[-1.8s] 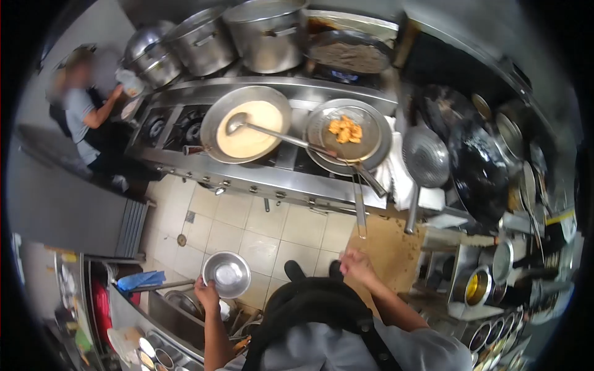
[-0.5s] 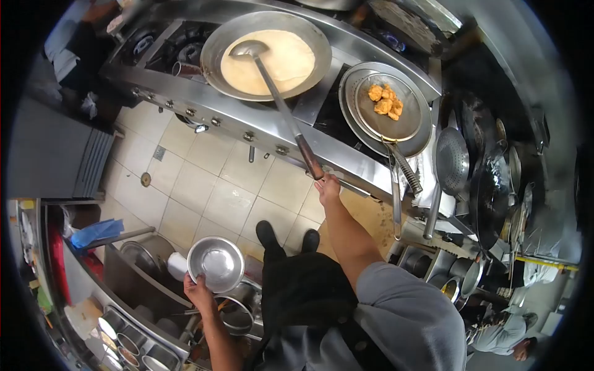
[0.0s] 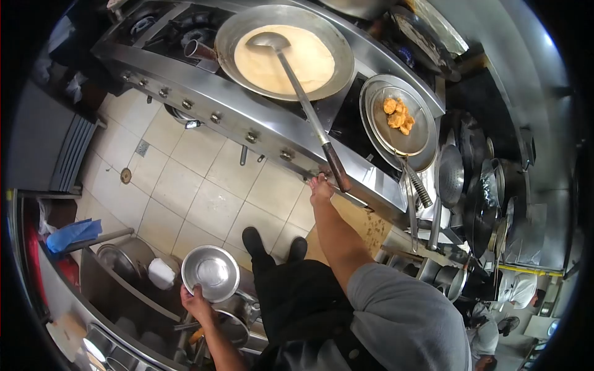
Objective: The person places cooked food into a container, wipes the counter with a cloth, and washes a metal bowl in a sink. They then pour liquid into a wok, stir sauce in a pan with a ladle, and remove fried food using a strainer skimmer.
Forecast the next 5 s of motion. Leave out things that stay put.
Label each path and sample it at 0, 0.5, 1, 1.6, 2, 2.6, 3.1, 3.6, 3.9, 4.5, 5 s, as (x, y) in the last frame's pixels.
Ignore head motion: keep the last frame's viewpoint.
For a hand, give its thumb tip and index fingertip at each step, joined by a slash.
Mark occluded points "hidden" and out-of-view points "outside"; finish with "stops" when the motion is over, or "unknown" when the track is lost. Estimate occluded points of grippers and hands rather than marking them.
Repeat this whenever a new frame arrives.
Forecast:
small steel bowl: (211, 274) (199, 274) (209, 262) (207, 277) (214, 287) (218, 311) (222, 312) (213, 300) (180, 268) (146, 214) (149, 240)
wire mesh strainer skimmer: (401, 130) (401, 130) (401, 130) (401, 130) (401, 130) (431, 124) (433, 146) (424, 143) (423, 138) (430, 137) (442, 130)
left hand: (198, 283)/(192, 275) (186, 285)/(180, 276) (196, 275)/(190, 266) (194, 289)/(188, 280) (203, 302)/(195, 289) (200, 326)/(195, 319) (206, 328)/(202, 322) (198, 316)/(193, 309) (164, 279)/(165, 275) (126, 225)/(127, 220) (129, 252)/(130, 247)
right hand: (320, 170)/(323, 171) (321, 261)/(320, 252) (329, 220)/(325, 222) (326, 178)/(314, 177) (433, 233)/(412, 235) (449, 229)/(445, 235) (445, 235)/(440, 242) (429, 222)/(421, 227) (432, 216)/(427, 222) (415, 217)/(407, 222) (328, 155)/(345, 130)

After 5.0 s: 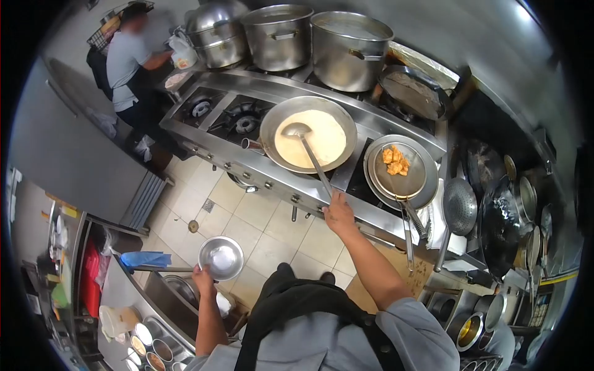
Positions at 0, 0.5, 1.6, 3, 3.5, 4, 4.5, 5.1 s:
small steel bowl: (221, 258) (214, 271) (77, 275) (221, 294) (228, 303) (230, 304) (229, 304) (234, 309)
long ladle with wooden handle: (317, 167) (327, 165) (340, 156) (342, 161) (329, 169) (327, 162) (313, 166) (315, 171)
left hand: (206, 263)/(207, 261) (202, 278)/(203, 276) (67, 285)/(62, 284) (210, 301)/(210, 296) (217, 308)/(219, 307) (219, 308)/(221, 308) (219, 308)/(218, 306) (225, 312)/(223, 308)
right hand: (330, 206)/(340, 189) (328, 190)/(330, 194) (348, 188)/(349, 188) (337, 185)/(338, 181) (337, 185)/(333, 188) (328, 193)/(327, 194) (328, 208)/(332, 189) (428, 224)/(436, 218)

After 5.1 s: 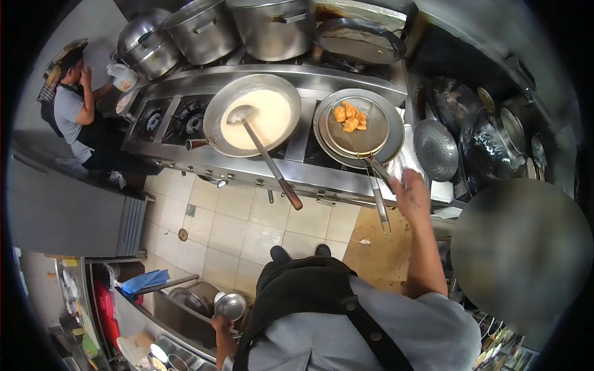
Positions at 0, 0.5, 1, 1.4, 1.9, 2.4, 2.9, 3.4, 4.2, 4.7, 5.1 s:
small steel bowl: (230, 307) (236, 306) (244, 306) (206, 294) (135, 289) (112, 292) (105, 306) (106, 329) (112, 336) (109, 336) (115, 338)
wire mesh strainer skimmer: (358, 133) (361, 134) (361, 134) (297, 97) (130, 204) (111, 240) (88, 276) (73, 309) (68, 313) (69, 316) (71, 322)
left hand: (222, 312)/(220, 309) (228, 311)/(227, 308) (234, 312)/(234, 312) (197, 305)/(194, 302) (136, 302)/(135, 300) (114, 303)/(114, 303) (107, 313)/(108, 315) (108, 333)/(110, 335) (112, 339)/(115, 342) (110, 340)/(112, 342) (116, 342)/(118, 344)
right hand: (390, 180)/(400, 171) (378, 197)/(374, 201) (398, 205)/(396, 210) (382, 214)/(385, 218) (168, 236)/(170, 238) (120, 233)/(124, 233) (86, 249)/(87, 246) (73, 292)/(74, 292) (70, 303)/(71, 302) (71, 303)/(72, 302) (73, 307)/(74, 306)

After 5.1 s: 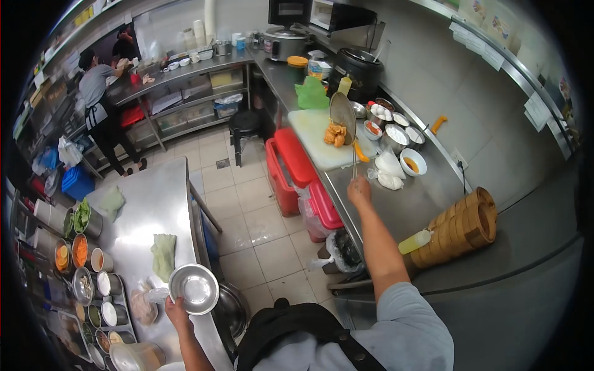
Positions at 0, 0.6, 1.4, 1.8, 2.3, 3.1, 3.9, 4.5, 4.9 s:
small steel bowl: (194, 289) (188, 309) outside outside outside hidden outside outside outside
wire mesh strainer skimmer: (343, 122) (348, 113) (361, 122) (210, 167) hidden hidden hidden hidden hidden
left hand: (180, 295)/(179, 290) (176, 317)/(173, 310) outside outside outside unknown
right hand: (353, 177)/(355, 180) (354, 169)/(356, 172) (357, 171)/(359, 175) (307, 256)/(304, 259) outside unknown

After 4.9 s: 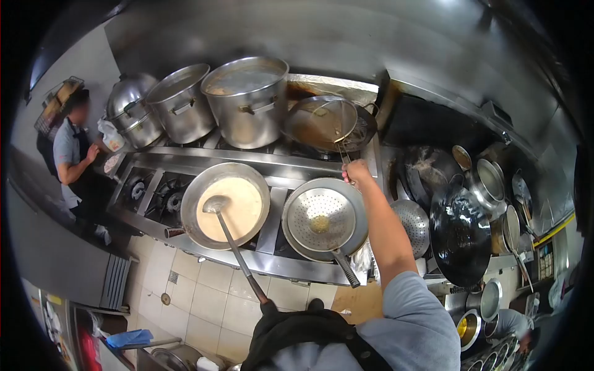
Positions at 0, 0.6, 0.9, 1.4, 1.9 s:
small steel bowl: (205, 342) (228, 355) (226, 350) (226, 352) (226, 355)
wire mesh strainer skimmer: (331, 122) (318, 126) (334, 116) (351, 119) (325, 130)
right hand: (345, 163)/(344, 167) (338, 168)/(335, 169) (356, 163)/(353, 165) (382, 157)/(383, 161) (362, 164)/(361, 169)

